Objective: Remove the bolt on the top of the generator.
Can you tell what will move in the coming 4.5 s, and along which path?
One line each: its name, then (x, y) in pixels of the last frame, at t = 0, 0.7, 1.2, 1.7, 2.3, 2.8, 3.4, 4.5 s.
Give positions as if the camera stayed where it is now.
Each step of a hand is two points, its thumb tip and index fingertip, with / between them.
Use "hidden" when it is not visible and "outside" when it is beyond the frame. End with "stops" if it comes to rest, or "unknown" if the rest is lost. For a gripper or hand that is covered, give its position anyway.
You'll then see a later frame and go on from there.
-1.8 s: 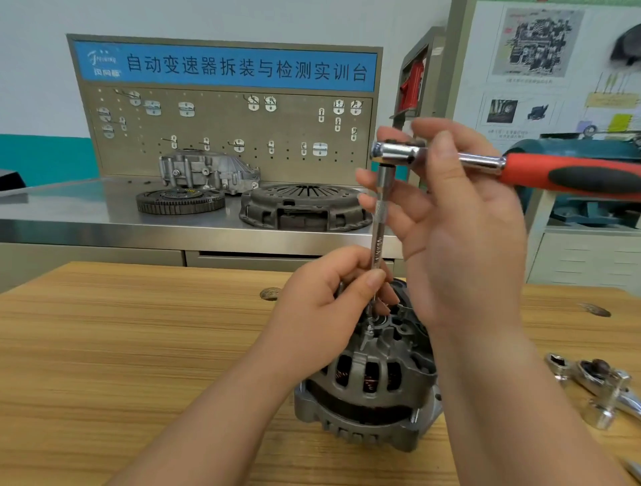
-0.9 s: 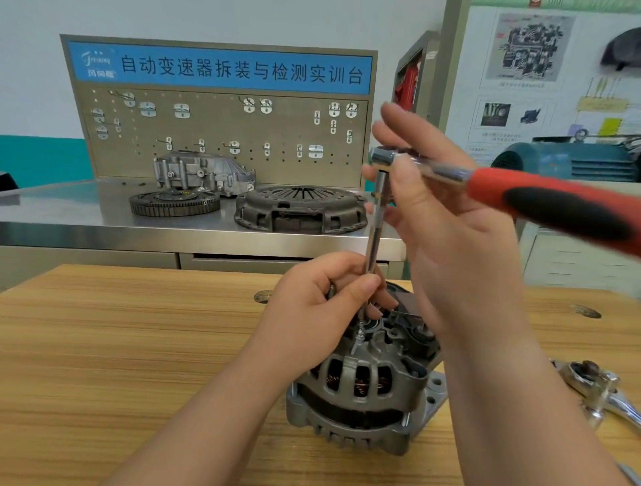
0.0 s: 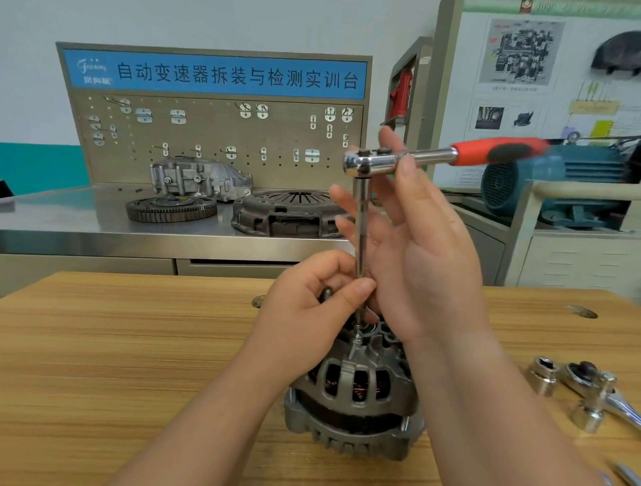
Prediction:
red-handled ratchet wrench with extension bar: (441, 156) (431, 182) (462, 172) (469, 171) (449, 166) (444, 162) (463, 169) (467, 165)
left hand: (379, 281)/(375, 289) (378, 278)/(387, 289) (382, 279)/(383, 284) (376, 276)/(388, 281) (370, 283)/(389, 279) (372, 281)/(384, 287) (372, 283)/(379, 292) (369, 286)/(384, 287)
right hand: (393, 156)/(368, 133) (372, 152)/(373, 95) (396, 136)/(375, 100) (418, 140)/(376, 121) (428, 152)/(368, 133) (422, 149)/(375, 130) (392, 155)/(378, 115) (412, 143)/(375, 119)

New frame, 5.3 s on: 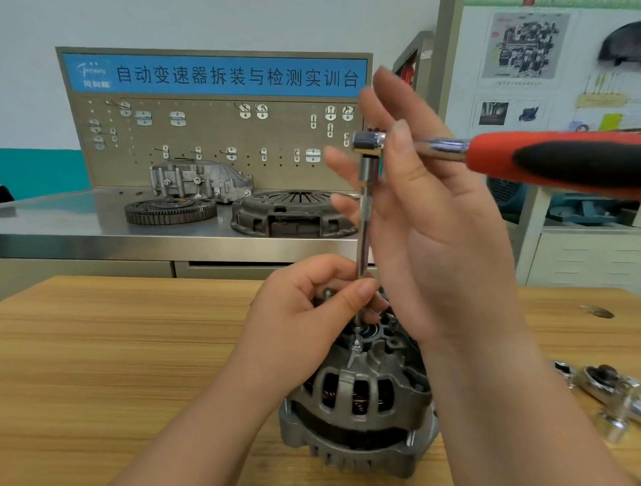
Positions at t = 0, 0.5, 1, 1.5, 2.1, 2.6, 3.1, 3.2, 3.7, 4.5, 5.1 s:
red-handled ratchet wrench with extension bar: (453, 150) (472, 145) (470, 146) (459, 146) (481, 151) (483, 151) (487, 153) (468, 154) (414, 151) (476, 146) (474, 148)
left hand: (374, 287)/(384, 290) (385, 284)/(389, 291) (376, 285)/(397, 284) (379, 281)/(398, 283) (370, 285)/(391, 290) (370, 287)/(390, 284) (375, 285)/(384, 296) (377, 287)/(383, 288) (376, 286)/(378, 283) (371, 287)/(393, 285) (374, 287)/(387, 280)
right hand: (388, 134)/(369, 87) (402, 114)/(371, 85) (418, 120)/(369, 98) (429, 130)/(364, 106) (409, 123)/(375, 101) (427, 121)/(379, 110) (413, 122)/(383, 109) (389, 134)/(372, 92) (344, 136)/(319, 97) (413, 103)/(365, 94) (413, 108)/(367, 85)

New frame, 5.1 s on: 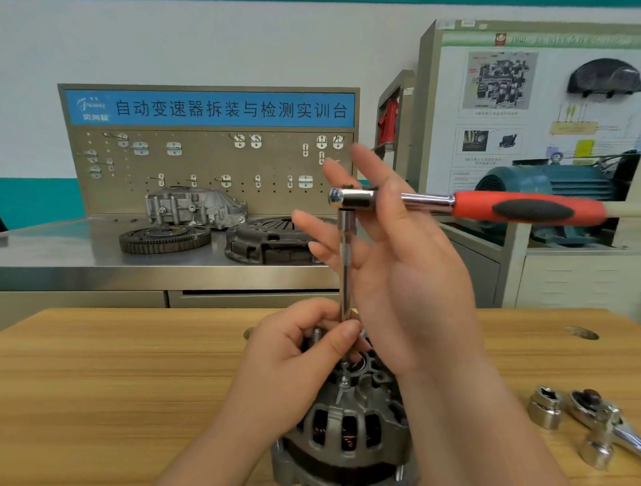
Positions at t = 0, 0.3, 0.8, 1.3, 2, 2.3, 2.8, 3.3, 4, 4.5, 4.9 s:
red-handled ratchet wrench with extension bar: (439, 203) (442, 202) (439, 200) (437, 203) (427, 197) (433, 200) (432, 197) (443, 201) (440, 200) (432, 197) (430, 196)
right hand: (382, 174)/(344, 151) (377, 177)/(347, 157) (401, 182)/(349, 166) (366, 183)/(344, 147) (392, 188)/(351, 152) (381, 177)/(336, 157) (395, 181)/(345, 161) (399, 183)/(351, 153) (391, 181)/(345, 153) (387, 179)/(339, 159) (391, 177)/(350, 145)

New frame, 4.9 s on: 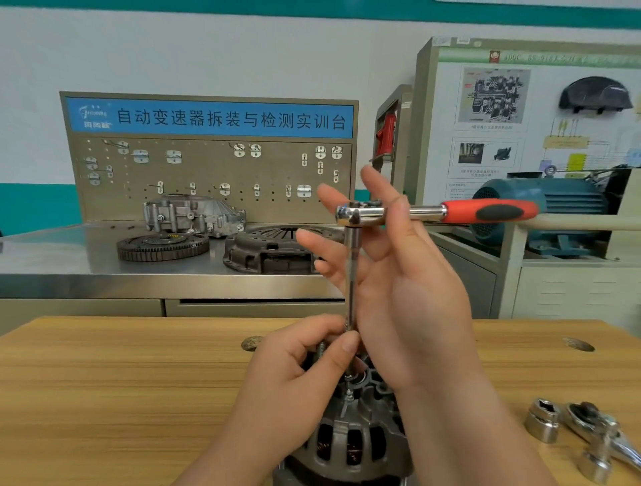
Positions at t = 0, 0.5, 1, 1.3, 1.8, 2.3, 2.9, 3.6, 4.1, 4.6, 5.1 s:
red-handled ratchet wrench with extension bar: (431, 212) (422, 211) (441, 216) (411, 230) (414, 231) (418, 230) (433, 211) (435, 216) (435, 215) (425, 211) (430, 212)
right hand: (394, 194)/(354, 163) (399, 205)/(345, 178) (396, 198)/(355, 165) (343, 207)/(340, 167) (344, 208)/(328, 168) (350, 200)/(340, 160) (404, 199)/(342, 185) (362, 196)/(340, 167) (375, 193)/(348, 165) (375, 192)/(345, 173) (391, 203)/(350, 179)

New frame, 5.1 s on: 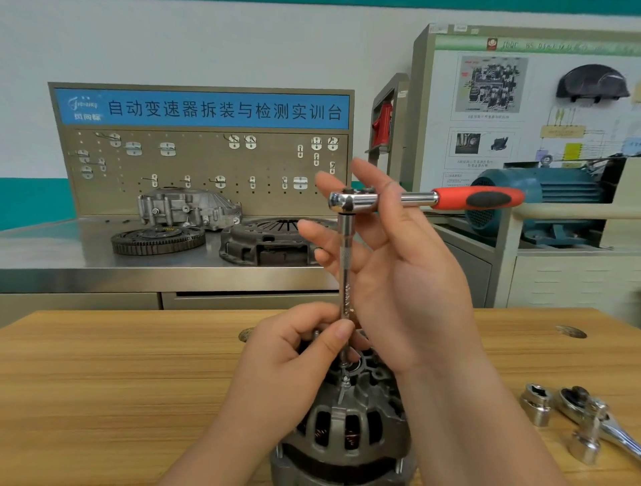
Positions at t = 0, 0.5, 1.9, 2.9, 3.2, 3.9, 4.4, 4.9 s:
left hand: (354, 325)/(370, 323) (359, 326)/(373, 322) (358, 327)/(370, 331) (356, 327)/(376, 343) (360, 320)/(373, 341) (356, 327)/(375, 335) (360, 326)/(375, 329) (358, 328)/(374, 329)
right hand: (383, 189)/(342, 166) (397, 187)/(350, 165) (370, 179)/(334, 159) (379, 184)/(336, 162) (349, 197)/(330, 163) (379, 188)/(349, 170) (378, 188)/(338, 175) (366, 184)/(339, 164)

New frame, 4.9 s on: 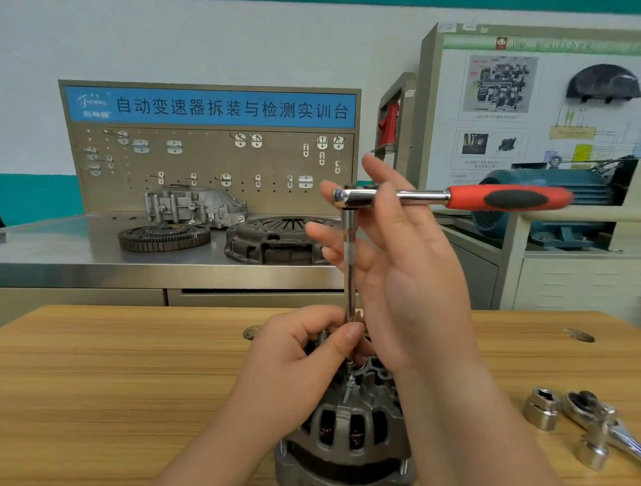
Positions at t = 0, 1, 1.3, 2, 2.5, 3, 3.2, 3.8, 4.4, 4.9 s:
left hand: (365, 327)/(380, 328) (364, 329)/(375, 339) (380, 329)/(379, 333) (363, 329)/(375, 337) (366, 327)/(376, 336) (359, 327)/(374, 330) (369, 330)/(373, 335) (368, 328)/(378, 337) (373, 328)/(370, 331) (365, 325)/(374, 339)
right hand: (375, 182)/(348, 162) (372, 180)/(340, 170) (400, 189)/(345, 172) (363, 190)/(342, 166) (359, 190)/(344, 162) (363, 195)/(346, 161) (375, 178)/(346, 159) (403, 191)/(352, 176) (357, 198)/(348, 164) (360, 193)/(351, 162)

